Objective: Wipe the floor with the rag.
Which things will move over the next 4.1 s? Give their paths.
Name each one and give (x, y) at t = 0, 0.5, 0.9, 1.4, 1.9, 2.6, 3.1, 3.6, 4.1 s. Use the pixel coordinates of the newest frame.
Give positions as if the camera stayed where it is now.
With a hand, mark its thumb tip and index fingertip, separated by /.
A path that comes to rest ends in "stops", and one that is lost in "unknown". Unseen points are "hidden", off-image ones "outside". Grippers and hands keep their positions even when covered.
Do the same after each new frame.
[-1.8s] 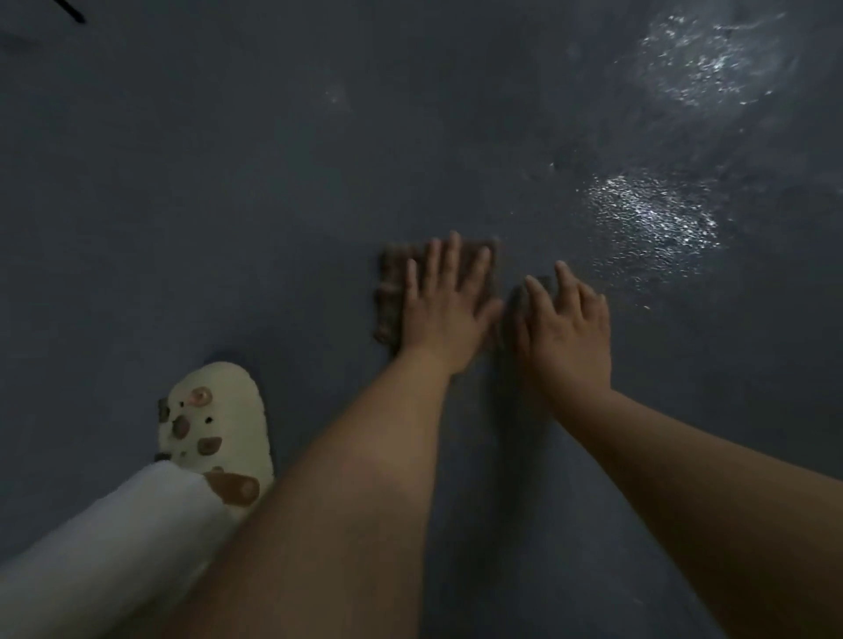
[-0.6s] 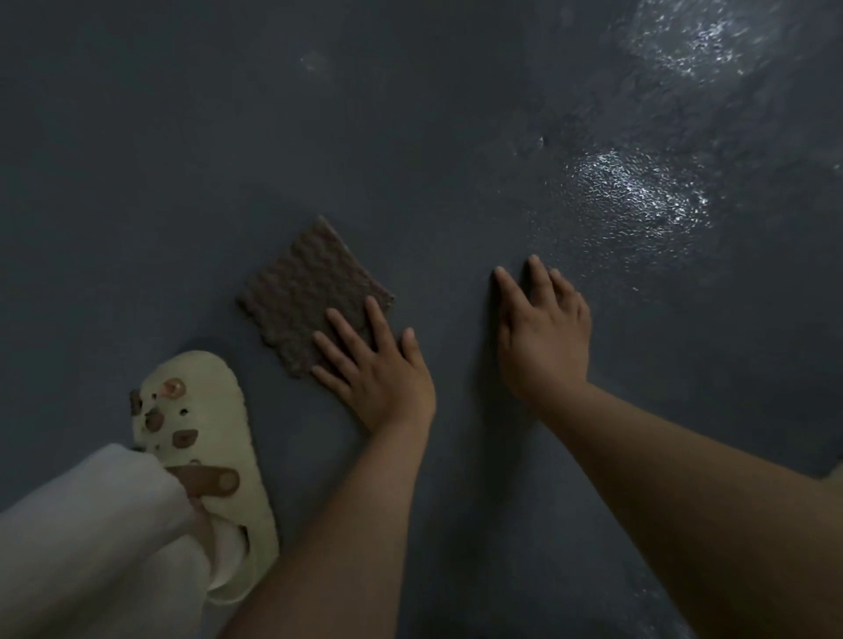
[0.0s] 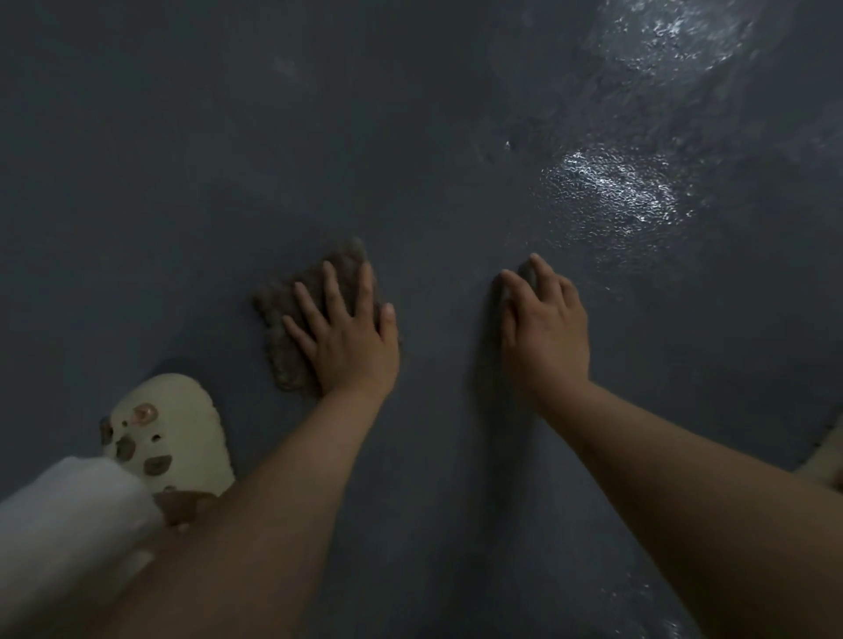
brown cleaning rag: (325, 314) (469, 308) (453, 238) (575, 300) (575, 177) (777, 210) (536, 423) (809, 257) (740, 443)
left hand: (389, 305)/(365, 267) (503, 353)/(524, 318) (519, 261)/(519, 205) (497, 262)/(496, 221) (545, 322)/(493, 230) (544, 340)/(495, 237) (478, 310)/(488, 239) (580, 380)/(597, 310) (705, 512)/(715, 416)
right hand: (509, 306)/(507, 281) (618, 272)/(619, 247) (643, 257)/(647, 234) (531, 312)/(555, 280) (525, 195)/(543, 140) (726, 189)/(763, 156) (503, 458)/(496, 414) (753, 272)/(767, 231) (715, 492)/(692, 451)

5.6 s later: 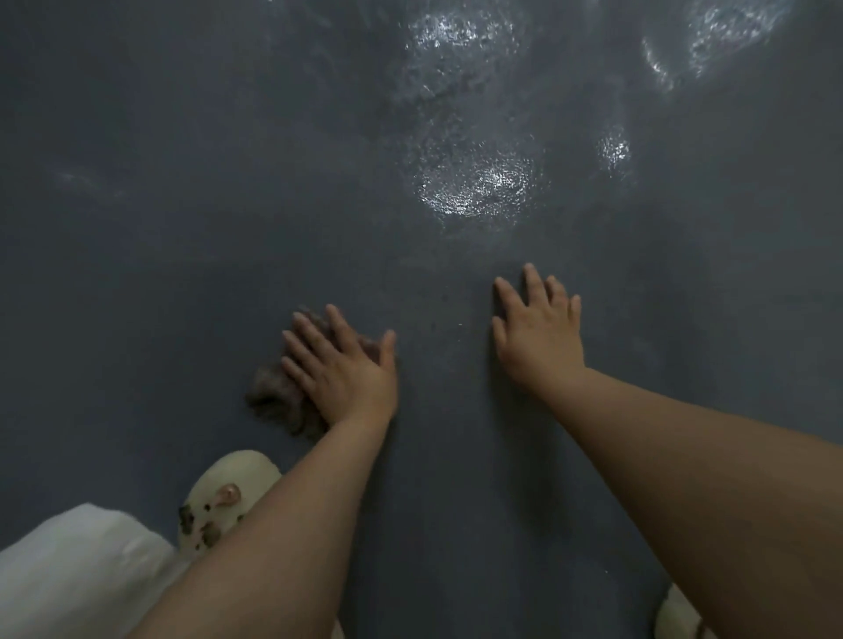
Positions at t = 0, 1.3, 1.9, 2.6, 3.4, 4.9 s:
brown cleaning rag: (314, 373) (363, 219) (534, 232) (584, 238) (587, 292) (672, 171)
left hand: (391, 334)/(332, 311) (413, 217)/(398, 170) (576, 269)/(589, 229) (638, 272)/(633, 221) (486, 273)/(487, 220) (566, 329)/(553, 229)
right hand: (495, 315)/(499, 273) (551, 264)/(558, 233) (613, 247)/(621, 228) (660, 250)/(662, 236) (520, 301)/(542, 260) (619, 172)/(651, 139)

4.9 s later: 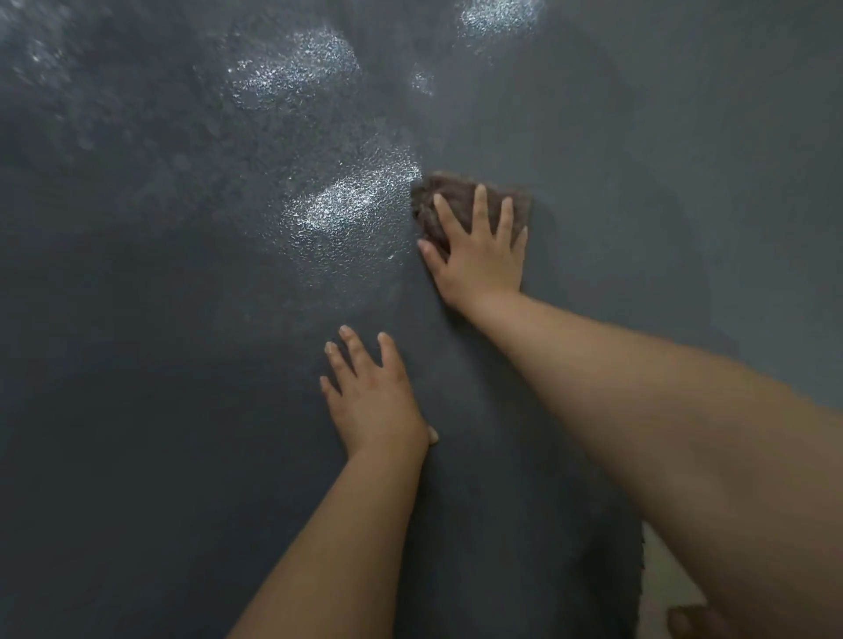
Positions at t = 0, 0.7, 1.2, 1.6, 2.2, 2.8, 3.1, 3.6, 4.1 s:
brown cleaning rag: (470, 221) (590, 219) (564, 402) (576, 376) (684, 353) (648, 501) (563, 360) (394, 525) (468, 319)
left hand: (433, 427)/(377, 324) (433, 425)/(378, 325) (431, 428)/(376, 324) (486, 485)/(444, 388) (555, 597)/(515, 460) (545, 587)/(515, 462) (469, 576)/(437, 468) outside/(283, 581) outside/(299, 582)
right hand: (421, 240)/(439, 195) (556, 231)/(574, 198) (506, 416)/(525, 386) (530, 395)/(550, 346) (647, 367)/(667, 330) (587, 503)/(623, 465) (512, 370)/(535, 327) (392, 602)/(372, 548) (440, 346)/(440, 301)

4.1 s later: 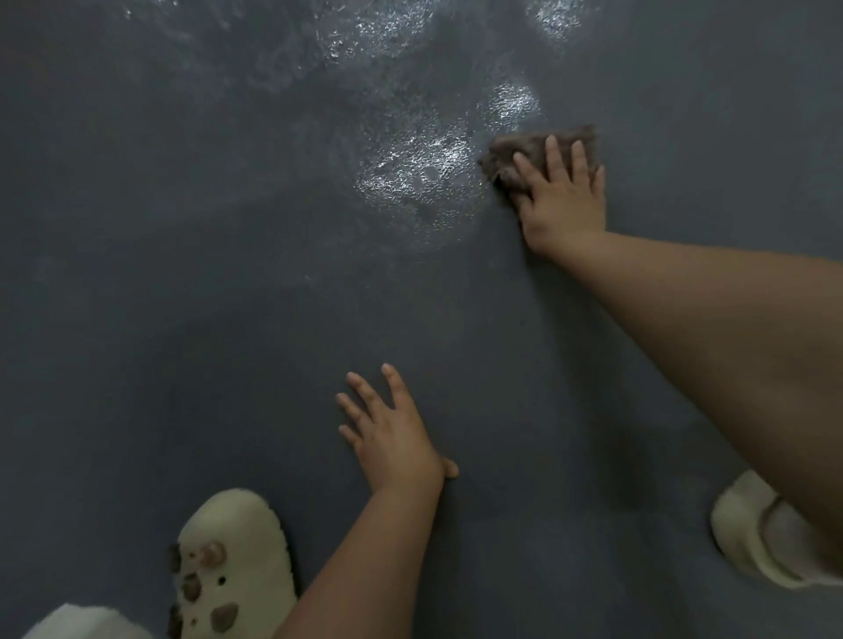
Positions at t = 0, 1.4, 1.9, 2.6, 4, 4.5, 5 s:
brown cleaning rag: (543, 165) (501, 361) (559, 377) (587, 462) (465, 611) outside (437, 517)
left hand: (455, 459)/(378, 359) (452, 460)/(379, 359) (452, 462)/(381, 357) (450, 461)/(380, 357) outside outside (404, 554)/(388, 485)
right hand: (514, 187)/(518, 151) (516, 409)/(496, 380) (528, 431)/(525, 384) (536, 504)/(543, 455) (460, 585)/(432, 560) (481, 629)/(429, 582) (430, 474)/(440, 453)

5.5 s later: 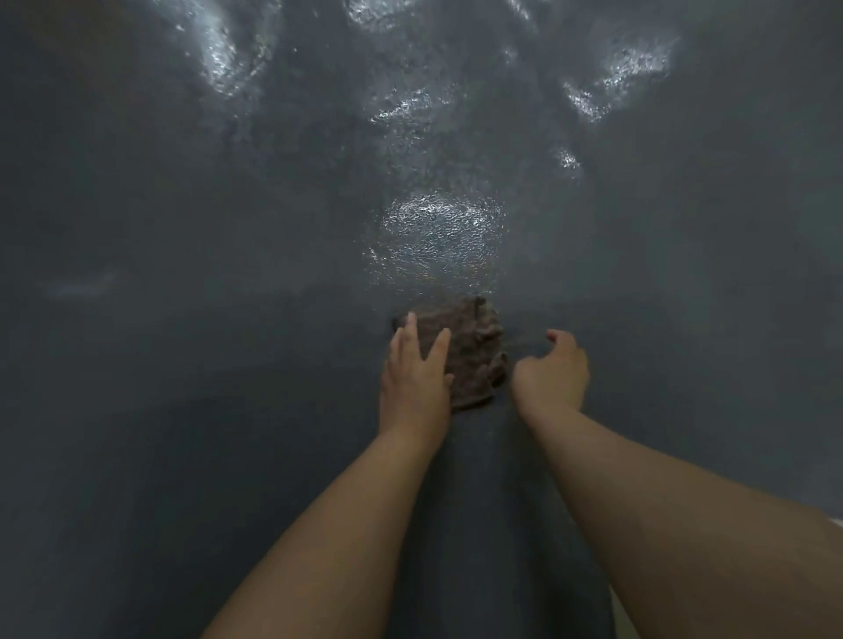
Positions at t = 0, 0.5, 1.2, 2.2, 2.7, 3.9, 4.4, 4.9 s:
brown cleaning rag: (454, 353) (468, 335) (378, 350) (436, 341) (318, 330) (59, 573) (172, 525) outside
left hand: (448, 365)/(442, 316) (514, 355)/(471, 299) (427, 348)/(385, 306) (483, 362)/(469, 312) (358, 342)/(336, 301) (117, 571)/(86, 539) (205, 548)/(192, 498) outside
right hand: (537, 361)/(554, 332) (552, 361)/(554, 346) (573, 379)/(566, 363) (498, 398)/(515, 357) (445, 380)/(463, 339) (262, 494)/(266, 449) (240, 519)/(251, 470) outside/(130, 585)

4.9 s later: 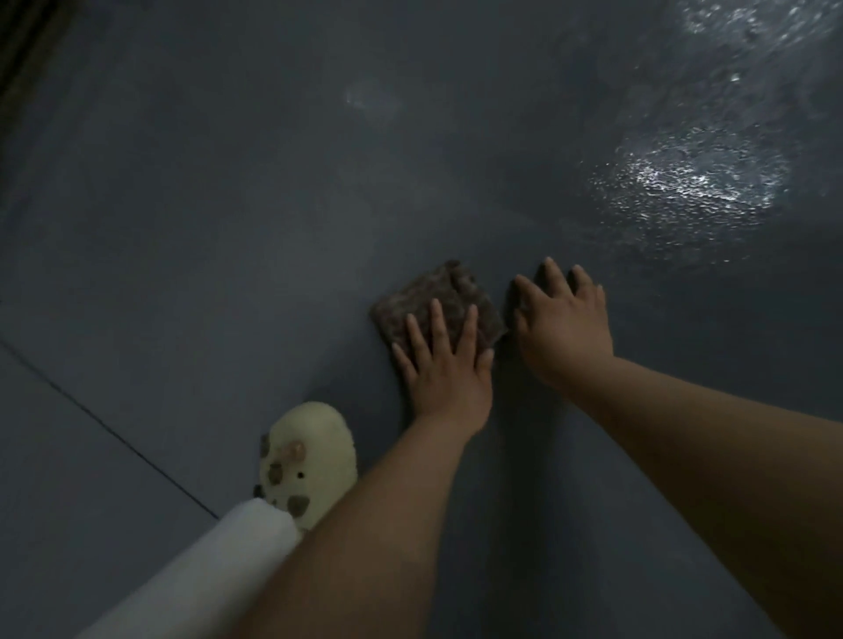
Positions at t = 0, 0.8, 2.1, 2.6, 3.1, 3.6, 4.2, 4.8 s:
brown cleaning rag: (437, 320) (422, 199) (308, 269) (363, 312) (329, 415) (251, 416) (327, 410) (509, 420)
left hand: (485, 345)/(467, 298) (459, 225)/(447, 184) (347, 279)/(317, 256) (398, 333)/(375, 295) (387, 425)/(352, 394) (290, 422)/(258, 402) (360, 429)/(333, 391) (583, 495)/(561, 425)
right hand: (514, 303)/(515, 270) (491, 289)/(491, 267) (481, 295)/(489, 254) (462, 359)/(474, 315) (472, 383)/(475, 334) (473, 385)/(478, 338) (472, 387)/(478, 341) (538, 387)/(530, 352)

